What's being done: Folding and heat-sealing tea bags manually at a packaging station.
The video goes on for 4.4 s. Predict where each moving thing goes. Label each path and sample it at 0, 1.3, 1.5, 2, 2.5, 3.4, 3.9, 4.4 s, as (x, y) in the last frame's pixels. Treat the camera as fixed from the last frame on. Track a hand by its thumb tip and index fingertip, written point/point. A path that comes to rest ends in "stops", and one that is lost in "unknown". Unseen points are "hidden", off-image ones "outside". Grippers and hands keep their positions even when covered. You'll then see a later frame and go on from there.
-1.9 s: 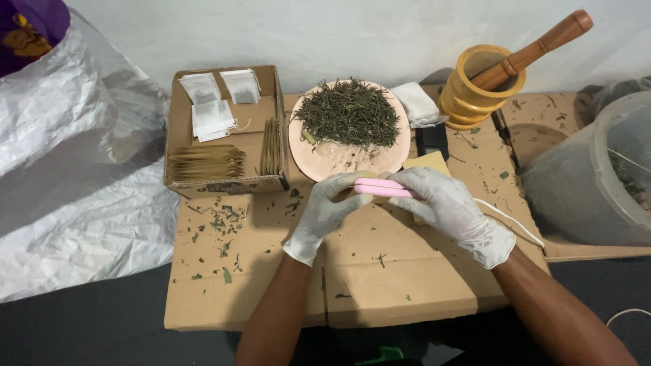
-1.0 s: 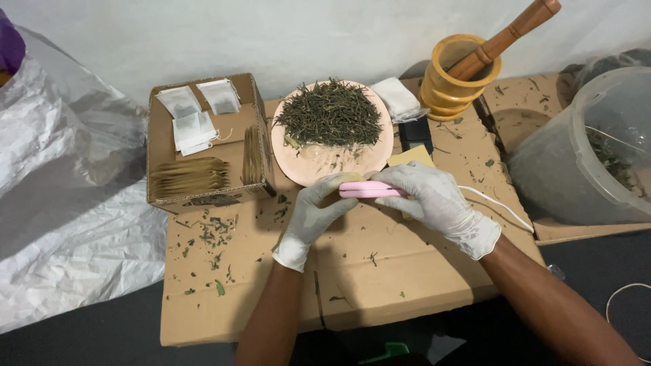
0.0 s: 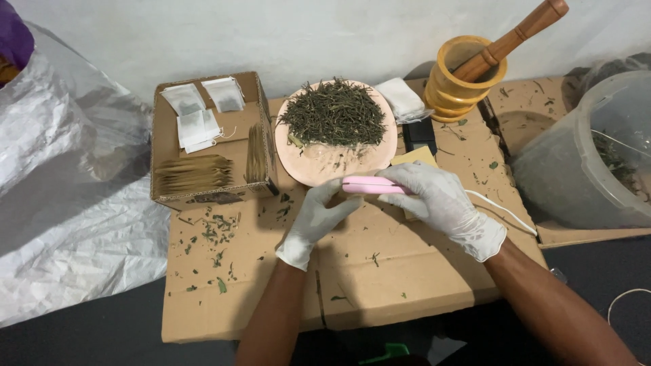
left hand: (366, 202)/(363, 181) (366, 194)/(367, 184) (366, 196)/(367, 185) (369, 202)/(364, 177) (371, 202)/(367, 179) (382, 199)/(376, 175) (356, 196)/(357, 189) (352, 194)/(357, 190)

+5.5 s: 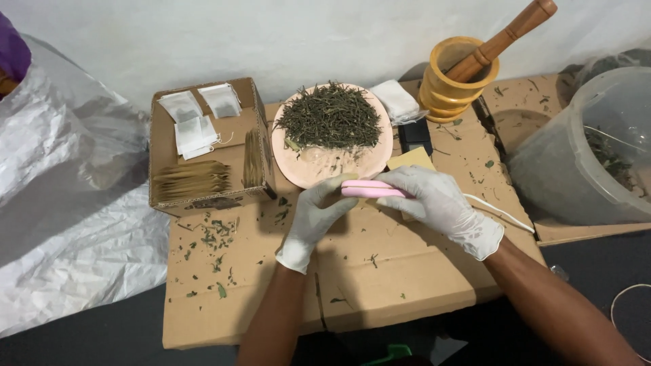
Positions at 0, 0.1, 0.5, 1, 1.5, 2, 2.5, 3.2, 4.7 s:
left hand: (363, 200)/(356, 175) (365, 200)/(357, 177) (363, 200)/(357, 177) (363, 194)/(357, 176) (360, 197)/(358, 184) (358, 203)/(361, 192) (360, 218)/(360, 213) (362, 217)/(361, 210) (367, 216)/(365, 209)

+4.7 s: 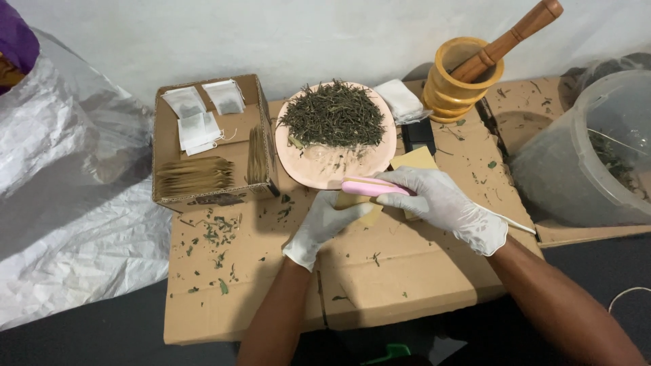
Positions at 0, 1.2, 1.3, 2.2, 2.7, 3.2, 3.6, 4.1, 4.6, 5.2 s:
pink mini flat iron sealer: (381, 188) (381, 187) (381, 186) (378, 186) (379, 186) (379, 186) (379, 185) (381, 186) (382, 185) (455, 145)
left hand: (371, 214)/(368, 207) (370, 204)/(369, 204) (370, 203)/(368, 203) (363, 206)/(362, 203) (363, 206)/(362, 203) (363, 205)/(361, 202) (366, 205)/(366, 197) (367, 203)/(367, 193) (369, 200)/(369, 194) (365, 198)/(333, 218)
right hand: (378, 200)/(374, 177) (380, 199)/(376, 177) (380, 199)/(375, 176) (379, 198)/(375, 176) (378, 198)/(375, 177) (379, 197)/(373, 176) (379, 197)/(374, 176) (380, 197)/(375, 175) (380, 198)/(374, 173) (451, 160)/(451, 133)

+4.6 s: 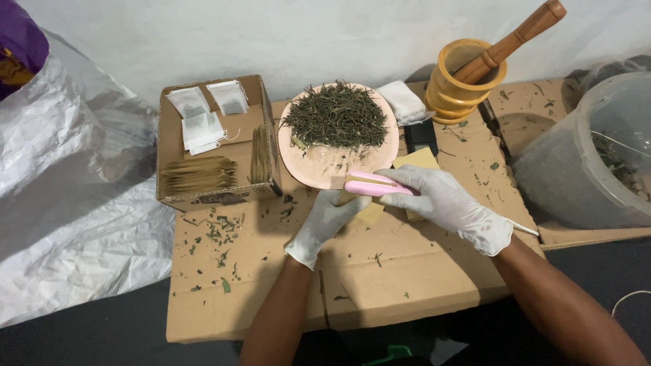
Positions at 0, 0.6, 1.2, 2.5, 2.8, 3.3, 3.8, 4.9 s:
pink mini flat iron sealer: (384, 185) (457, 145) (470, 162) (481, 187) stops
brown paper sachet: (365, 204) (363, 196) (360, 194) (335, 174) (335, 175) (348, 195) (344, 197) (211, 124)
left hand: (372, 201)/(372, 194) (367, 198)/(336, 218) (362, 199)/(359, 205) (338, 175)/(342, 177) (336, 178)/(340, 178) (313, 174)/(321, 153) (344, 191)/(345, 182) (192, 119)/(200, 110)
right hand: (382, 198)/(376, 173) (453, 160)/(453, 134) (463, 179)/(480, 157) (366, 194)/(367, 179) (365, 190)/(366, 182) (377, 191)/(378, 183) (356, 193)/(370, 184) (364, 229)/(359, 220)

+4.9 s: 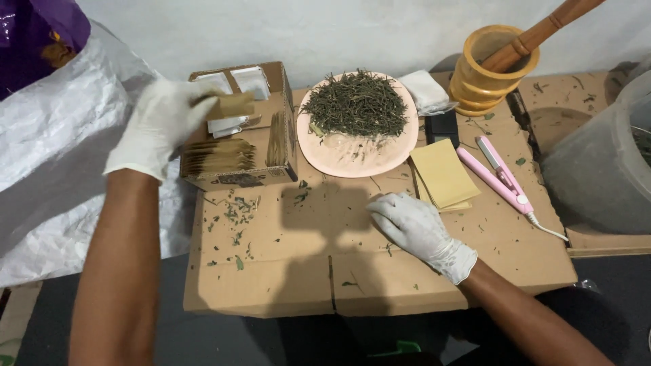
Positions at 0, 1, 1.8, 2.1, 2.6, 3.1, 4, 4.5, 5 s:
brown paper sachet: (231, 106) (234, 129) (235, 135) (229, 138) hidden hidden hidden hidden hidden
white tea bag: (225, 124) (225, 124) (225, 124) (225, 124) (225, 124) (225, 124) (225, 124) (241, 105) (238, 104)
left hand: (212, 99)/(221, 91) (217, 125)/(219, 125) (225, 118)/(228, 125) (212, 105)/(209, 102) (217, 103)/(214, 98) (227, 109)/(217, 105) (235, 129)/(231, 121) (234, 127)/(229, 116) (232, 116)/(226, 114)

